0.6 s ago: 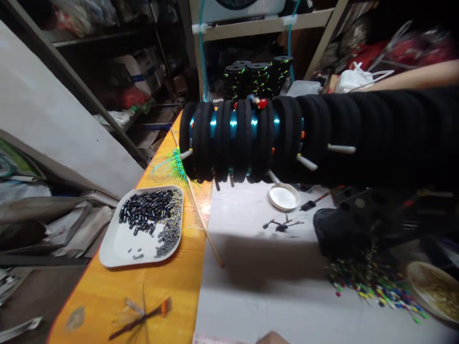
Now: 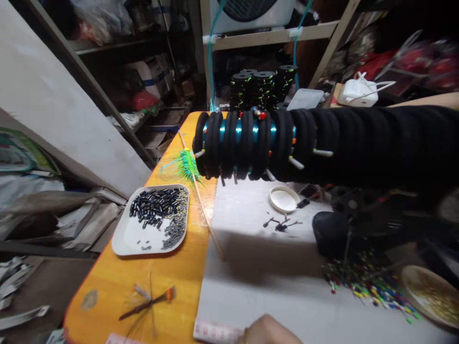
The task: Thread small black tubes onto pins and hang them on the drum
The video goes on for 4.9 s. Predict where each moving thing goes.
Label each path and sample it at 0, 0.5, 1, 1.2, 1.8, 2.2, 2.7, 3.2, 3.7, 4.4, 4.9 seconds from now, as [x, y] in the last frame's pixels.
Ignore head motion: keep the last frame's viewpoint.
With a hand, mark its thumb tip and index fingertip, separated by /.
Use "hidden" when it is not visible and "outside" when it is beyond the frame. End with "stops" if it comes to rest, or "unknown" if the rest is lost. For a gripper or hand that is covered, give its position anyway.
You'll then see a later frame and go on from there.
small bundle of grey-tipped pins: hidden hidden hidden hidden hidden hidden hidden hidden hidden outside [168, 278]

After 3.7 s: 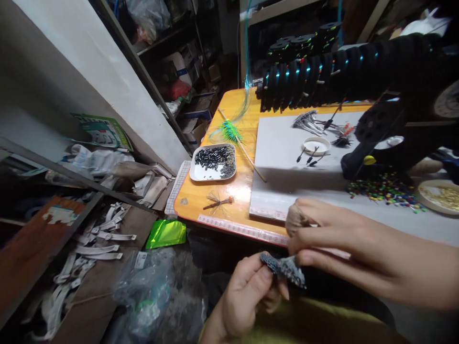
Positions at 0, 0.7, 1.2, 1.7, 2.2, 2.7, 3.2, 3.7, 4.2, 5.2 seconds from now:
large bundle of grey-tipped pins: [270, 263] [270, 295] [229, 270] [233, 262] [237, 259] [288, 174] [297, 239] [213, 203] [215, 213] [274, 256]
small bundle of grey-tipped pins: [293, 271] [259, 235] [231, 188] [231, 173] [279, 141] [286, 143] stops
bundle of orange-tipped pins: [219, 203] [219, 203] [219, 203] [219, 203] [219, 203] [219, 203] [219, 203] [219, 203] [228, 207] [295, 230]
left hand: [266, 267]/[285, 294] [256, 287]/[260, 315] [243, 284]/[237, 290] [247, 276]/[245, 286] [252, 268]/[259, 281] [345, 152]/[327, 140] [352, 233]/[331, 252] [227, 197]/[230, 194] [226, 208]/[227, 216] [306, 226]/[299, 237]
right hand: [297, 252]/[305, 260] [257, 222]/[269, 232] [233, 186]/[232, 181] [241, 179]/[237, 167] [264, 174]/[264, 162] outside/[441, 219] [442, 225]/[372, 206] [334, 226]/[317, 223] [328, 226]/[320, 237] [334, 226]/[325, 230]

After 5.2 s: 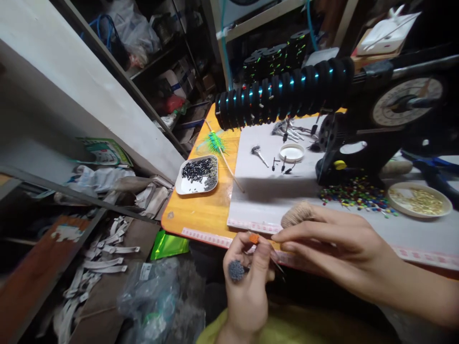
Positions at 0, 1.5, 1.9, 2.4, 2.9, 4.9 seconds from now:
large bundle of grey-tipped pins: [236, 270] [211, 269] [194, 230] [246, 246] [272, 242] [160, 177]
bundle of orange-tipped pins: [258, 243] [225, 256] [211, 236] [200, 221] stops
left hand: [264, 239]/[265, 250] [226, 252]/[234, 264] [202, 220]/[202, 213] [251, 244]/[267, 257] [286, 240]/[289, 262] [174, 173]/[174, 181]
right hand: [288, 239]/[278, 244] [294, 248]/[287, 257] [290, 247]/[295, 261] [286, 236]/[280, 245] [285, 234]/[281, 241] unknown

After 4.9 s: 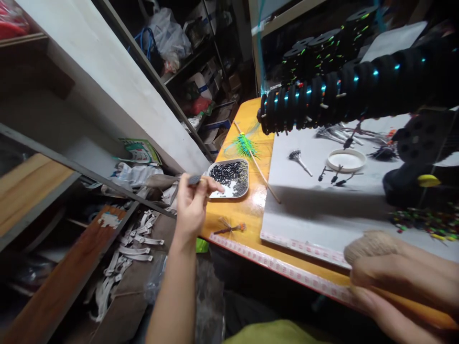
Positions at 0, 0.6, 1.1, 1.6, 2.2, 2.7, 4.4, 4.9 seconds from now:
large bundle of grey-tipped pins: [194, 181] [228, 204] [270, 233] [279, 251] [276, 252] [275, 250] [270, 329] [309, 261]
left hand: [208, 178]/[207, 186] [234, 182]/[231, 183] [301, 248]/[295, 238] [327, 264]/[310, 264] [331, 265]/[310, 272] [327, 262]/[307, 268] [305, 312]/[294, 300] [326, 267]/[331, 271]

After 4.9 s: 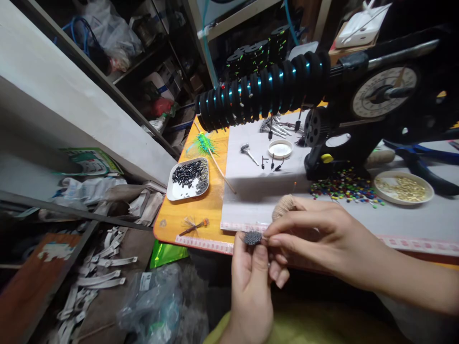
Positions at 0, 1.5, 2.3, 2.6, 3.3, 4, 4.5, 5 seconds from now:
large bundle of grey-tipped pins: [252, 239] [242, 257] [175, 235] [192, 222] [232, 245] [234, 257] [233, 263] [244, 264]
bundle of orange-tipped pins: [194, 226] [194, 226] [194, 226] [203, 228] [256, 245] [253, 249] [251, 256] [263, 255]
left hand: [262, 240]/[270, 242] [251, 256]/[256, 265] [194, 229]/[196, 231] [199, 227]/[201, 227] [254, 238]/[261, 254] [253, 252]/[251, 248] [253, 258]/[256, 265] [264, 255]/[262, 249]
right hand: [271, 238]/[269, 246] [276, 253]/[265, 263] [278, 244]/[281, 251] [273, 247]/[274, 257] [275, 241]/[271, 246] [274, 244]/[273, 250] [275, 252]/[268, 258] [277, 248]/[274, 258]

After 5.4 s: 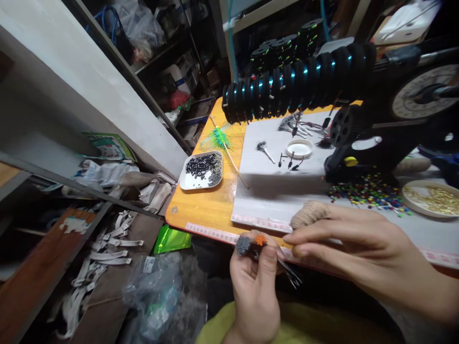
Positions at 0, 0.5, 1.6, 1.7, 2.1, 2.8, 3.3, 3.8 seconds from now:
large bundle of grey-tipped pins: [243, 246] [246, 245] [195, 203] [195, 204] [194, 207] [278, 239] [279, 239] [259, 234]
bundle of orange-tipped pins: [263, 244] [265, 245] [207, 209] [210, 210] [210, 204] stops
left hand: [267, 243]/[272, 251] [269, 243]/[274, 245] [193, 210]/[194, 207] [198, 207]/[198, 207] [208, 206]/[209, 210] [281, 243]/[277, 231] [274, 247]/[274, 227] [272, 235]/[279, 246]
right hand: [294, 245]/[286, 248] [293, 245]/[289, 252] [291, 243]/[285, 253] [292, 244]/[285, 253] [291, 237]/[286, 248] [293, 232]/[290, 242] [289, 233]/[285, 239] [291, 238]/[289, 245]

